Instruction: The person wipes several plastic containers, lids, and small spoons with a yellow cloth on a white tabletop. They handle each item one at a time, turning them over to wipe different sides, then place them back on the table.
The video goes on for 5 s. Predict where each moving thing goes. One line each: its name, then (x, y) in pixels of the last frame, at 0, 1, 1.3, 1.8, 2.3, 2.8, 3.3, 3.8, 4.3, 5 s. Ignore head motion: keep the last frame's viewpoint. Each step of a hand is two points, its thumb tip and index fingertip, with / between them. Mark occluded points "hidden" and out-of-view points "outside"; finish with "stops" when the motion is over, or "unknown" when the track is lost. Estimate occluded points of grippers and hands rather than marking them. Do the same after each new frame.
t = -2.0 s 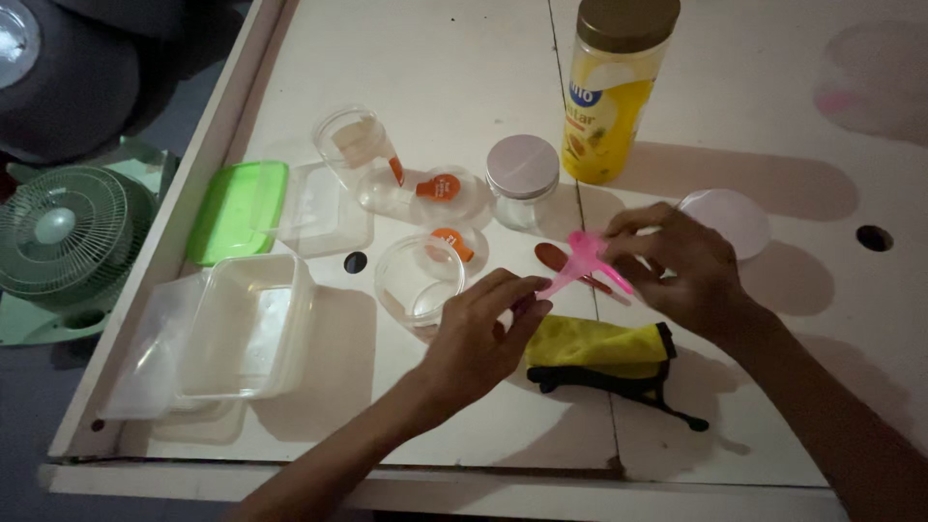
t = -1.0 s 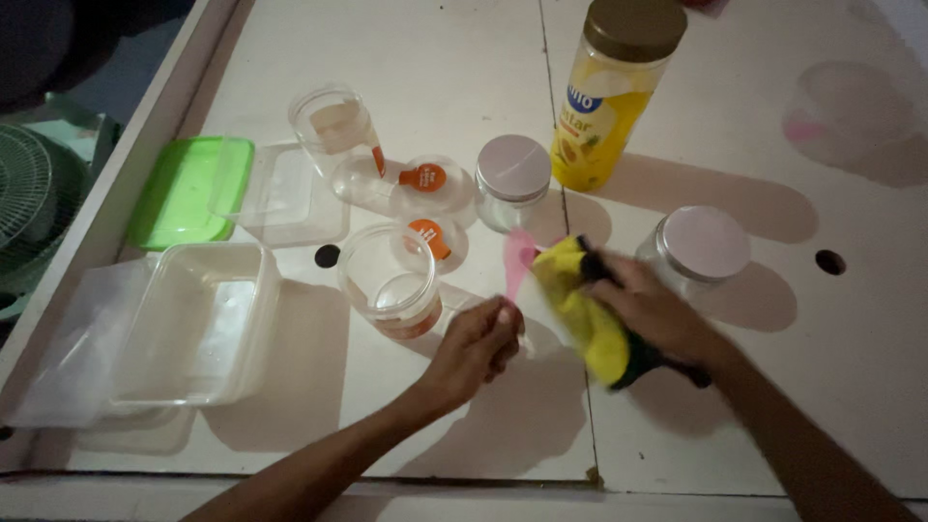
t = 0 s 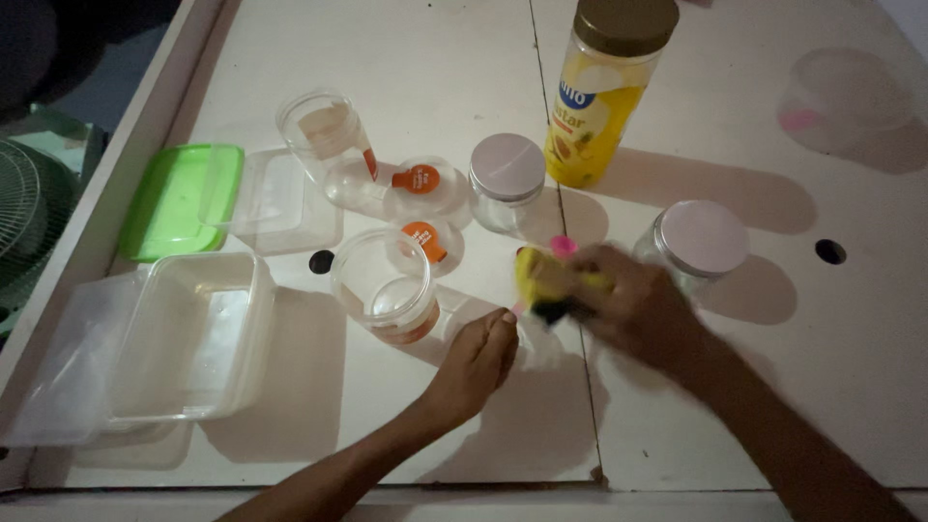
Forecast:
yellow cloth with black trim: (554, 286) (539, 292) (529, 299) (585, 279) (579, 294) (557, 297) (560, 288) (546, 317) (561, 292) (553, 289)
translucent light pink spoon: (519, 307) hidden hidden (511, 292) (504, 349) (508, 293) (524, 311) (518, 329) (514, 305) (522, 311)
left hand: (508, 312)/(505, 352) (501, 304)/(501, 333) (500, 311)/(507, 331) (498, 317)/(508, 281) (495, 299)/(505, 326) (509, 311)/(520, 324) (525, 333)/(543, 331) (525, 334)/(545, 340) (488, 302)/(527, 323) (510, 323)/(516, 331)
right hand: (561, 307)/(546, 267) (555, 313)/(531, 283) (552, 321)/(533, 291) (599, 258)/(596, 239) (603, 280)/(591, 254) (576, 307)/(561, 268) (582, 308)/(565, 264) (582, 337)/(550, 298) (592, 309)/(572, 258) (581, 323)/(547, 288)

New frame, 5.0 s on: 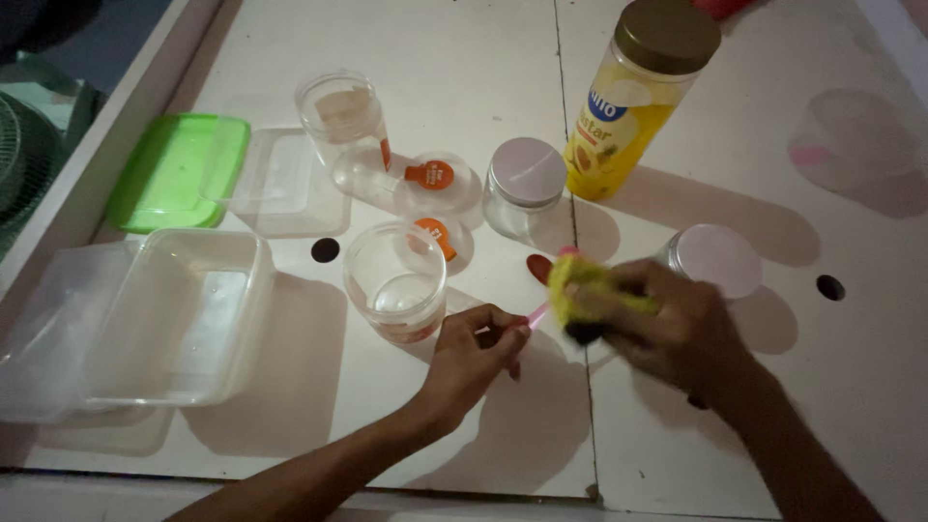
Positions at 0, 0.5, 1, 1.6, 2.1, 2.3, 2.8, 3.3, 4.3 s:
yellow cloth with black trim: (584, 297) (552, 300) (579, 292) (631, 278) (621, 291) (568, 325) (577, 299) (593, 293) (571, 302)
translucent light pink spoon: (536, 316) (523, 332) (532, 320) (538, 311) (552, 331) (503, 322) (522, 312) (518, 316) (540, 333)
left hand: (525, 328)/(527, 335) (522, 325)/(526, 340) (529, 340)/(535, 345) (522, 325)/(518, 335) (524, 324)/(535, 318) (516, 320)/(532, 303) (523, 326)/(518, 304) (528, 323)/(535, 331) (541, 353)/(552, 352)
right hand: (599, 333)/(571, 295) (572, 331)/(557, 306) (604, 311)/(581, 284) (652, 283)/(642, 240) (616, 311)/(637, 280) (577, 364)/(559, 327) (594, 331)/(564, 292) (614, 319)/(585, 269) (579, 340)/(553, 302)

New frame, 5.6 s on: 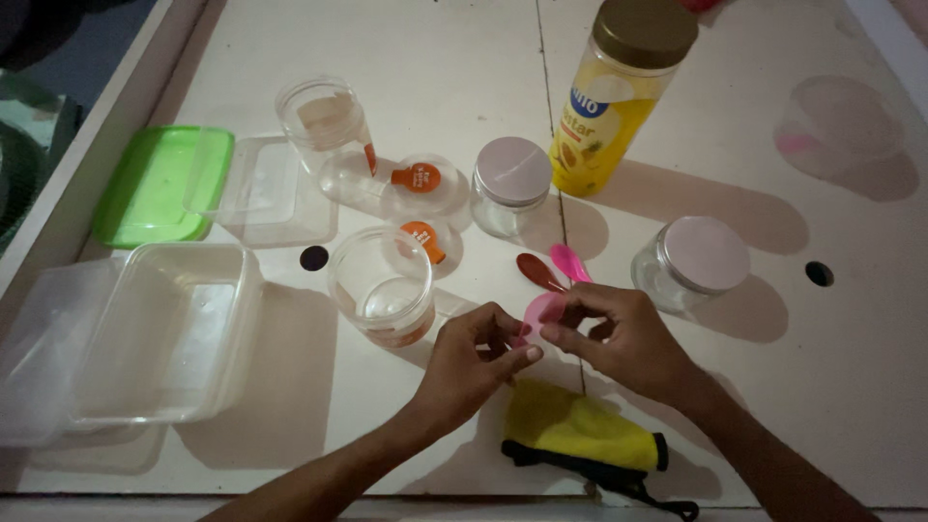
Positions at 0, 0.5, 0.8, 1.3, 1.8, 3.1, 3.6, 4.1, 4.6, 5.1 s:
translucent light pink spoon: (539, 315) (606, 233) (574, 250) (577, 257) (583, 238) (571, 252) hidden hidden hidden hidden
bright pink spoon: (571, 265) (571, 265) (571, 265) (586, 271) (590, 274) (577, 257) (568, 257) (570, 256) (575, 276) (575, 276)
dark red spoon: (542, 274) (542, 274) (542, 274) (542, 274) (542, 274) (542, 274) (542, 274) (547, 273) (557, 277) (559, 288)
left hand: (535, 352)/(522, 342) (537, 347)/(539, 314) (539, 349)/(533, 299) (538, 342)/(531, 299) (536, 343)/(535, 307) (537, 342)/(535, 309) (537, 340)/(536, 308) (538, 341)/(536, 309) (538, 344)/(538, 309) (554, 388)/(562, 357)
right hand: (547, 335)/(546, 320) (613, 241)/(616, 239) (594, 260)/(597, 242) (588, 268)/(582, 253) (595, 261)/(592, 247) (576, 280)/(574, 261) (566, 280)/(569, 258) (575, 304)/(568, 281) (571, 307)/(572, 281) (563, 393)/(532, 359)

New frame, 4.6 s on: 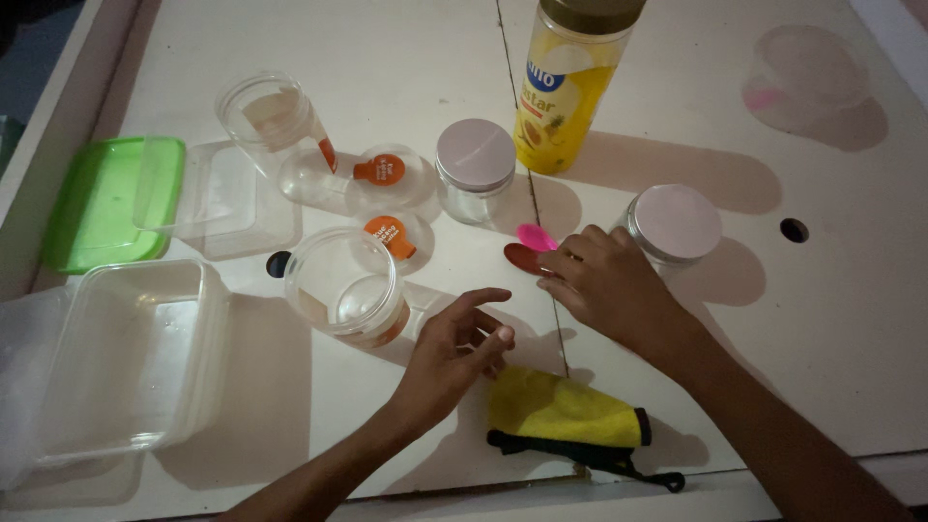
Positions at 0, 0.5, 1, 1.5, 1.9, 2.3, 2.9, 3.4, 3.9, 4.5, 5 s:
yellow cloth with black trim: (567, 416) (567, 416) (534, 385) (542, 273) (479, 228) (399, 141) (342, 261) (361, 232) (388, 169) (372, 200) (374, 214)
dark red spoon: (529, 261) (511, 295) stops
clear plastic jar with orange label: (348, 287) (348, 287) (348, 287) (348, 287) (363, 271) (303, 223) (311, 261) (318, 236) (358, 252) (346, 251) (336, 243)
left hand: (511, 333)/(510, 297) (523, 379)/(528, 347) (487, 358)/(487, 334) (413, 314)/(332, 180) (408, 306)/(306, 176) (312, 217)/(239, 157) (227, 211)/(290, 190) (223, 217)/(271, 178) (272, 220)/(291, 191) (310, 218)/(293, 201) (295, 213)/(288, 230)
right hand: (546, 290)/(545, 264) (542, 380)/(508, 348) (534, 405)/(504, 358) (555, 239)/(533, 244) (470, 204)/(464, 192) (396, 143)/(397, 102) (374, 282)/(332, 268) (388, 244)/(350, 212) (398, 192)/(386, 159) (390, 221)/(348, 182) (384, 242)/(358, 210)

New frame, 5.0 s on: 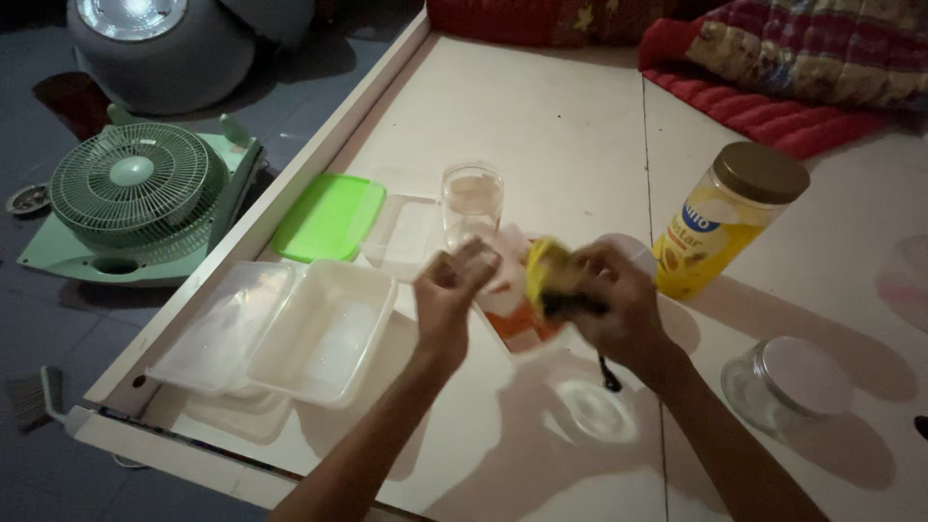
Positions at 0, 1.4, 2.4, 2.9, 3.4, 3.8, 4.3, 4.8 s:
yellow cloth with black trim: (552, 281) (562, 301) (573, 328) (573, 360) (572, 313) (562, 304) (542, 276) (518, 300)
clear plastic jar with orange label: (509, 294) (525, 281) (522, 283) (531, 291) (499, 263) (492, 258) (518, 273) (536, 292)
left hand: (490, 263)/(474, 274) (553, 334)/(528, 251) (502, 279)/(472, 225) (505, 278)/(497, 229) (471, 252)/(451, 213) (460, 247)/(438, 210) (491, 263)/(466, 215) (505, 276)/(487, 228)
right hand: (552, 305)/(550, 275) (541, 292)/(542, 279) (548, 295)/(530, 274) (530, 313)/(507, 287) (552, 279)/(553, 240) (553, 358)/(535, 252) (568, 289)/(570, 265) (540, 313)/(522, 288)

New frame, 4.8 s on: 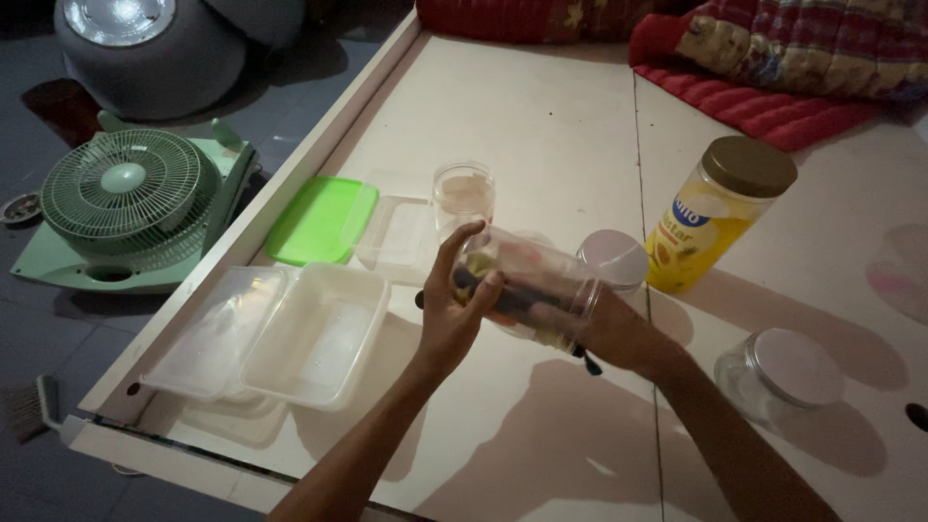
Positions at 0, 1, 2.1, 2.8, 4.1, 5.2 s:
yellow cloth with black trim: (510, 299) (576, 303) (534, 308) (569, 273) (580, 316) (603, 298)
clear plastic jar with orange label: (523, 290) (529, 281) (538, 290) (566, 277) (542, 297) (549, 289)
left hand: (497, 275)/(479, 227) (497, 285)/(470, 240) (514, 299)/(474, 245) (522, 311)/(497, 223) (467, 259)/(494, 231) (483, 268)/(508, 233)
right hand: (532, 312)/(515, 287) (590, 291)/(559, 282) (564, 286)/(543, 286) (591, 281)/(574, 252) (572, 336)/(573, 331) (594, 298)/(579, 297)

